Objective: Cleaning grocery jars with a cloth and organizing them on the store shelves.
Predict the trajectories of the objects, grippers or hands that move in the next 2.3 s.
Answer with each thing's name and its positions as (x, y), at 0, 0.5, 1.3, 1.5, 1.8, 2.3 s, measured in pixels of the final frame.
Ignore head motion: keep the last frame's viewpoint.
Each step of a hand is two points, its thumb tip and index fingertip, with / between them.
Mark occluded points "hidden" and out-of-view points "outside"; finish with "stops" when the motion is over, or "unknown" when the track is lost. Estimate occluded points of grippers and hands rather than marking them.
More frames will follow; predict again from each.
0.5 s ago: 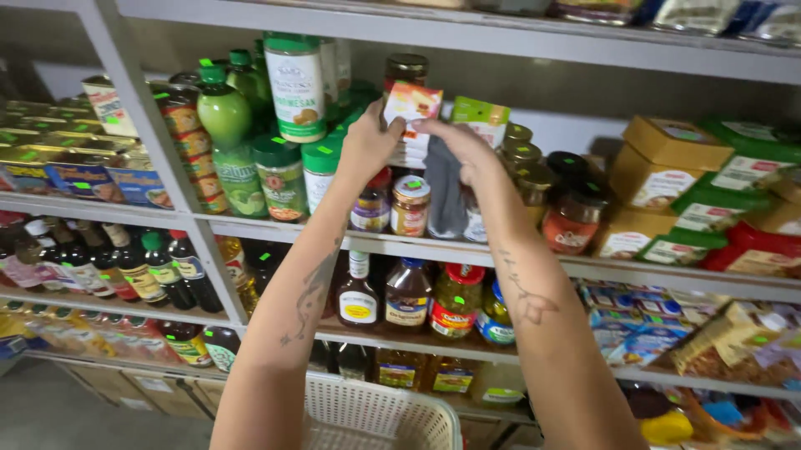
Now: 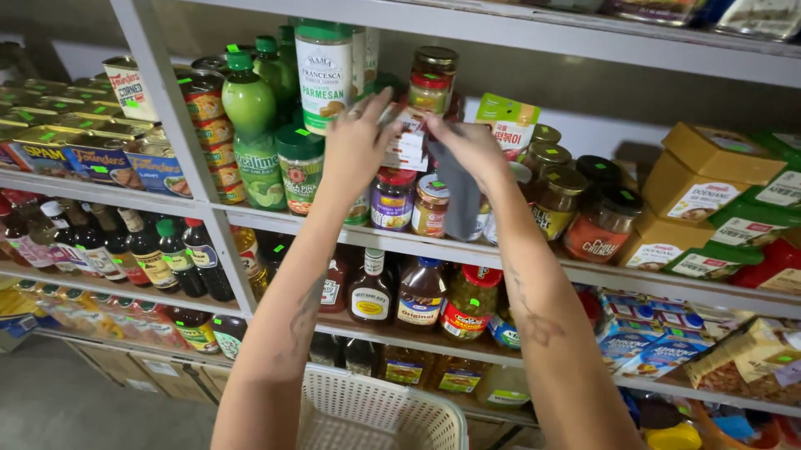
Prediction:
gray cloth: (459, 190) (454, 211) (450, 212) (449, 213) (454, 221) (585, 248)
left hand: (397, 129)/(388, 95) (388, 150)/(373, 112) (386, 149)/(388, 129) (386, 151)/(385, 129) (390, 164)/(376, 120) (512, 207)/(522, 185)
right hand: (420, 128)/(437, 141) (415, 166)/(429, 141) (418, 148)/(424, 127) (417, 149)/(424, 129) (416, 172)/(425, 166) (550, 198)/(572, 168)

